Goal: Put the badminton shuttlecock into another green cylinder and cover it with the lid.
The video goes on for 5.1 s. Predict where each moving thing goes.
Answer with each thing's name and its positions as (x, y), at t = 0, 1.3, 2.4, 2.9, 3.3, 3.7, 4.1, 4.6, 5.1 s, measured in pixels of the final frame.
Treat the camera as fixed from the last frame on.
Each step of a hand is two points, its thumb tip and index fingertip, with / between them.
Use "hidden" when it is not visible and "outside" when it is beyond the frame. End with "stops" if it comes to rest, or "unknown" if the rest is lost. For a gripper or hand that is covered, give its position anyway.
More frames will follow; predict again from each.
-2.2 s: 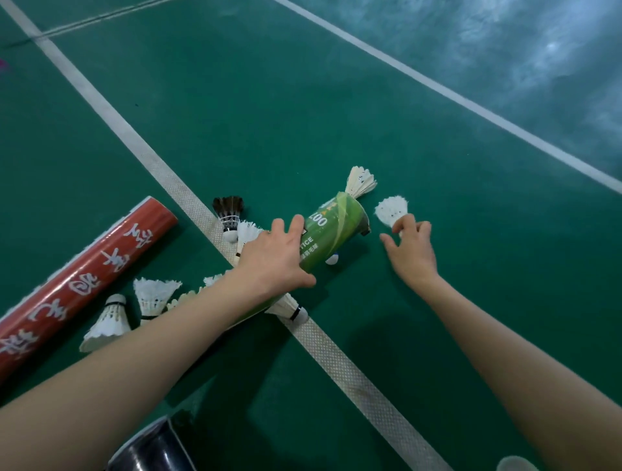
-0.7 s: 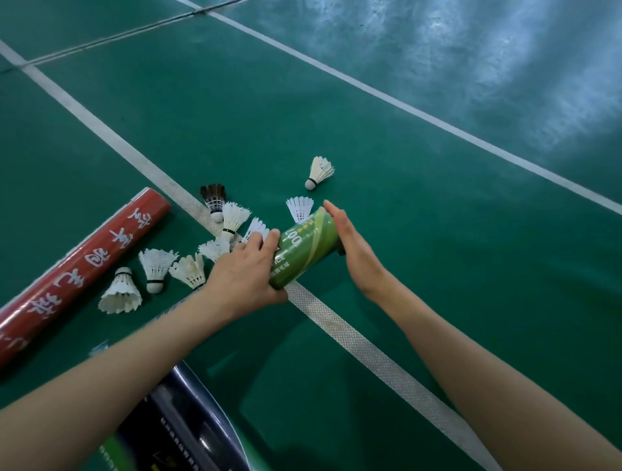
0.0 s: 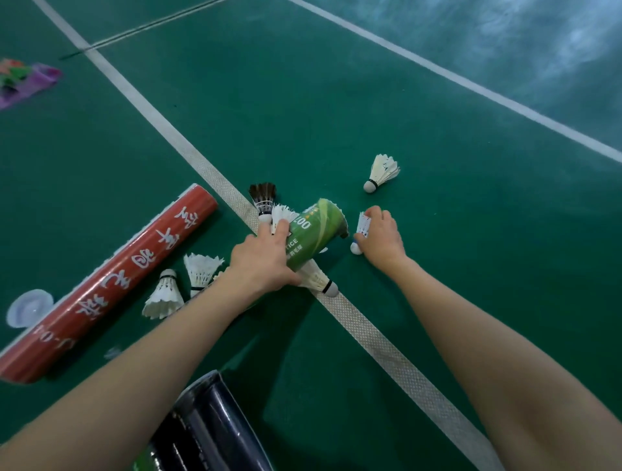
green shuttlecock tube: (248, 277) (272, 292) (260, 256) (252, 287) (280, 323) (314, 327) (301, 321) (213, 325) (229, 335)
white shuttlecock with blue band: (363, 231) (395, 235) (343, 192) (385, 216) (471, 285) (562, 311) (556, 309) (396, 299) (427, 344)
cream feather shuttlecock: (381, 172) (381, 172) (373, 183) (410, 204) (471, 268) (551, 280) (555, 287) (421, 332) (410, 356)
left hand: (302, 279)/(285, 223) (342, 293)/(323, 230) (309, 254)/(297, 206) (328, 280)/(317, 215) (365, 334)/(370, 249) (400, 346)/(408, 256) (391, 334)/(402, 247) (312, 328)/(320, 254) (322, 346)/(337, 276)
right hand: (359, 232)/(367, 214) (398, 217)/(387, 219) (380, 177)/(381, 177) (422, 201)/(424, 181) (479, 255)/(478, 239) (555, 259)/(546, 239) (538, 257)/(536, 240) (432, 310)/(428, 299) (408, 294)/(395, 306)

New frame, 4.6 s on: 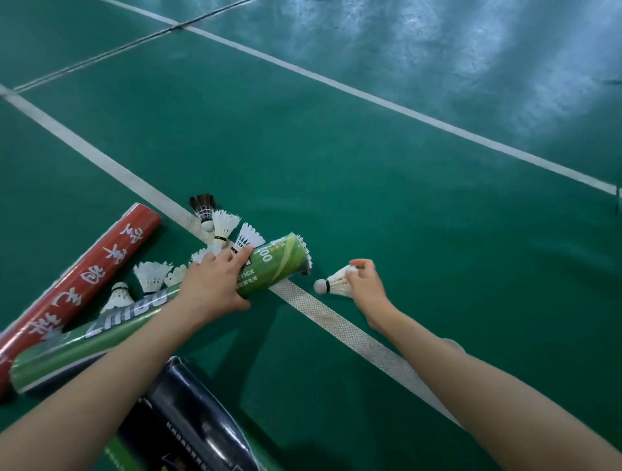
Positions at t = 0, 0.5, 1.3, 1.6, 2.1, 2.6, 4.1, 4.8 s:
green shuttlecock tube: (165, 309) (179, 317) (194, 305) (191, 313) (218, 339) (213, 331) (229, 297) (264, 325)
white tube lid: (453, 347) (453, 347) (453, 347) (453, 347) (446, 361) (387, 282) (385, 294) hidden
white shuttlecock with blue band: (304, 253) (320, 273) (359, 252) (337, 334) stops
cream feather shuttlecock: (337, 283) (316, 297) stops
left hand: (254, 300)/(252, 239) (265, 313)/(270, 254) (257, 302)/(255, 246) (275, 312)/(278, 254) (319, 357)/(334, 294) (307, 340)/(314, 278) (294, 328)/(318, 269) (283, 359)/(305, 303)
right hand: (349, 269)/(347, 263) (324, 257)/(317, 269) (385, 240)/(375, 246) (340, 295)/(334, 293) (429, 381)/(444, 338) (375, 272)/(371, 260) (365, 256)/(344, 274) (357, 371)/(347, 346)

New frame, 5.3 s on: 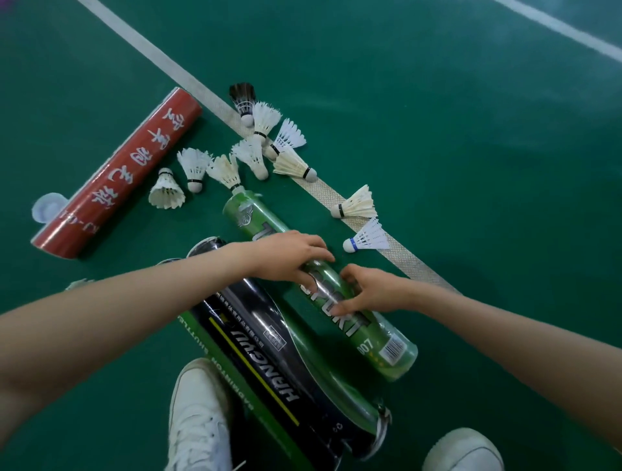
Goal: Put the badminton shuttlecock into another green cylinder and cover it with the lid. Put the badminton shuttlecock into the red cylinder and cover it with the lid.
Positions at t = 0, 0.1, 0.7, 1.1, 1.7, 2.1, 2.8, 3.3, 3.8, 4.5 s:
green shuttlecock tube: (319, 282) (318, 283) (330, 264) stops
red and white shuttlecock tube: (119, 173) (119, 173) (107, 165) (105, 166) (149, 139) (168, 150) (181, 181) (186, 185) (186, 185) (204, 167)
cream feather shuttlecock: (294, 165) (294, 165) (294, 165) (294, 165) (294, 165) (294, 165) (294, 165) (294, 165) (322, 163) (306, 93)
left hand: (322, 287)/(340, 254) (314, 279)/(324, 256) (151, 177)/(135, 150) (141, 177)/(117, 144) (186, 149)/(160, 105) (218, 162)/(188, 112) (211, 196)/(193, 149) (217, 200)/(200, 153) (217, 200)/(198, 154) (237, 182)/(213, 137)
right hand: (329, 314)/(337, 283) (322, 297)/(327, 272) (221, 175)/(212, 151) (182, 152)/(172, 117) (214, 47)/(227, 63) (273, 74)/(281, 82) (296, 174)/(289, 152) (312, 178)/(312, 160) (311, 150)/(319, 146) (342, 61)/(323, 75)

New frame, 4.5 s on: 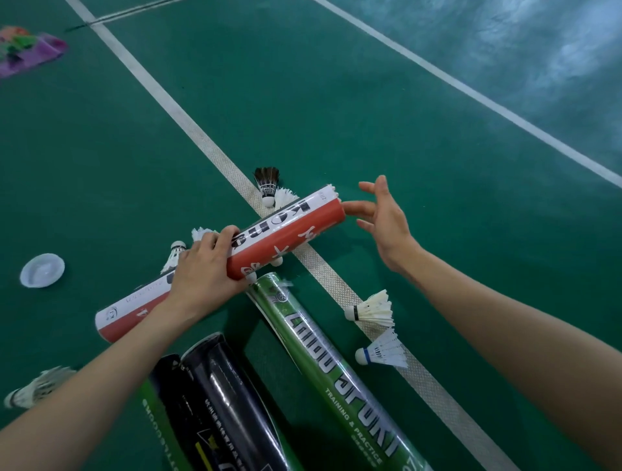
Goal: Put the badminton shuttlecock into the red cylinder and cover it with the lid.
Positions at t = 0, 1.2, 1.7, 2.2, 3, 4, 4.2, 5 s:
red and white shuttlecock tube: (222, 263) (224, 259) (218, 273) (227, 279) (233, 265) (211, 280) (207, 273) (159, 257)
white shuttlecock with blue band: (383, 352) (383, 352) (383, 352) (383, 352) (383, 352) (392, 215) (360, 200) hidden
cream feather shuttlecock: (371, 311) (371, 311) (371, 311) (374, 287) hidden hidden hidden hidden
left hand: (252, 276)/(235, 227) (250, 277)/(230, 227) (252, 283)/(240, 233) (267, 293)/(262, 241) (260, 281)/(250, 228) (250, 291)/(244, 238) (239, 284)/(230, 232) (212, 258)/(181, 209)
right hand: (378, 179)/(355, 184) (356, 185)/(353, 162) (359, 212)/(370, 203) (379, 282)/(391, 267) (360, 192)/(355, 184) (409, 210)/(410, 195) (372, 194)/(372, 176) (288, 199)/(288, 175)

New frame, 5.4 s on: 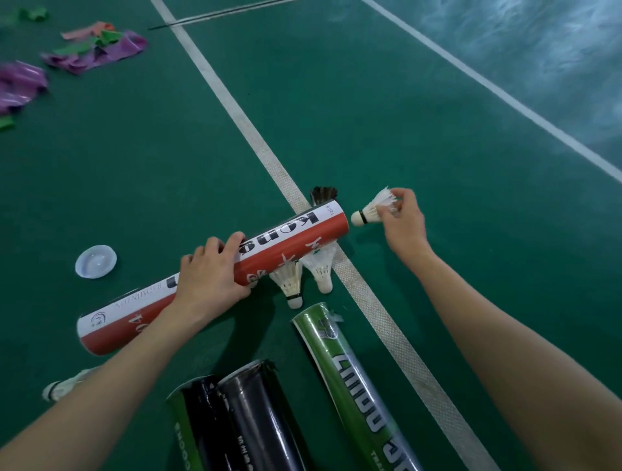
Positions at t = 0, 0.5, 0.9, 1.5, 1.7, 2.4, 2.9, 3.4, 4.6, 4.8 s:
red and white shuttlecock tube: (214, 277) (258, 276) (213, 279) (200, 287) (212, 287) (185, 287) (152, 299) (181, 291) (174, 262) (158, 277)
white feather shuttlecock with black band: (375, 208) (401, 211) hidden hidden hidden hidden hidden hidden hidden hidden
all-white feather shuttlecock: (320, 267) (320, 267) (320, 267) (348, 251) (382, 207) (316, 214) (275, 218) (312, 218) hidden hidden
cream feather shuttlecock: (290, 284) (290, 284) (290, 284) (290, 284) (290, 284) (290, 284) (288, 283) (357, 201) hidden hidden
black feather shuttlecock: (324, 195) (324, 195) (324, 195) (324, 195) (324, 195) (324, 195) (324, 195) (324, 195) (314, 214) (319, 210)
left hand: (253, 283)/(243, 234) (286, 292)/(277, 235) (257, 281)/(245, 231) (243, 291)/(227, 242) (250, 294)/(242, 242) (225, 295)/(220, 241) (193, 305)/(178, 253) (218, 299)/(208, 245) (211, 264)/(194, 215) (202, 277)/(185, 228)
right hand: (385, 203)/(390, 190) (409, 192)/(390, 187) (366, 208)/(362, 209) (351, 242)/(357, 246) (392, 199)/(388, 214) (333, 206)/(317, 216) (283, 286)/(285, 258) (369, 194)/(371, 190) (313, 211)/(319, 191) (321, 196)/(319, 193)

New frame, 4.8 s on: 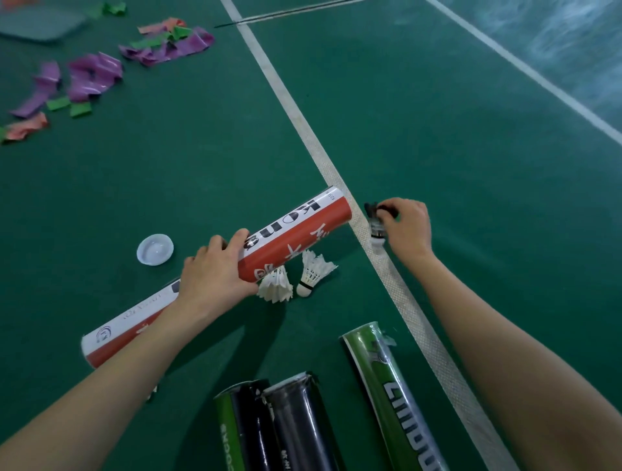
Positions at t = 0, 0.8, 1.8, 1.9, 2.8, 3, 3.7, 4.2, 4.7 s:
red and white shuttlecock tube: (218, 276) (215, 305) (195, 297) (205, 290) (144, 307) (138, 307) (173, 288) (96, 323) (67, 335)
white feather shuttlecock with black band: (313, 272) (313, 272) (345, 209) (336, 208) hidden hidden hidden hidden hidden
white feather shuttlecock with black band: (275, 284) (275, 284) (275, 284) (275, 284) (282, 283) (296, 235) hidden hidden hidden
white feather shuttlecock with black band: (119, 389) (119, 389) (119, 389) (119, 389) (119, 389) (119, 389) (119, 389) (119, 389) (99, 370)
left hand: (259, 280)/(247, 229) (253, 312)/(247, 255) (230, 307)/(220, 254) (236, 305)/(226, 250) (180, 318)/(163, 265) (171, 317)/(157, 265) (192, 310)/(185, 257) (128, 333)/(113, 282) (97, 344)/(76, 298)
right hand: (383, 209)/(380, 206) (357, 207)/(342, 220) (357, 203)/(357, 196) (344, 197)/(337, 202) (270, 278)/(262, 276) (295, 227)/(286, 224) (289, 212)/(278, 201) (145, 381)/(143, 358) (127, 377)/(120, 358)

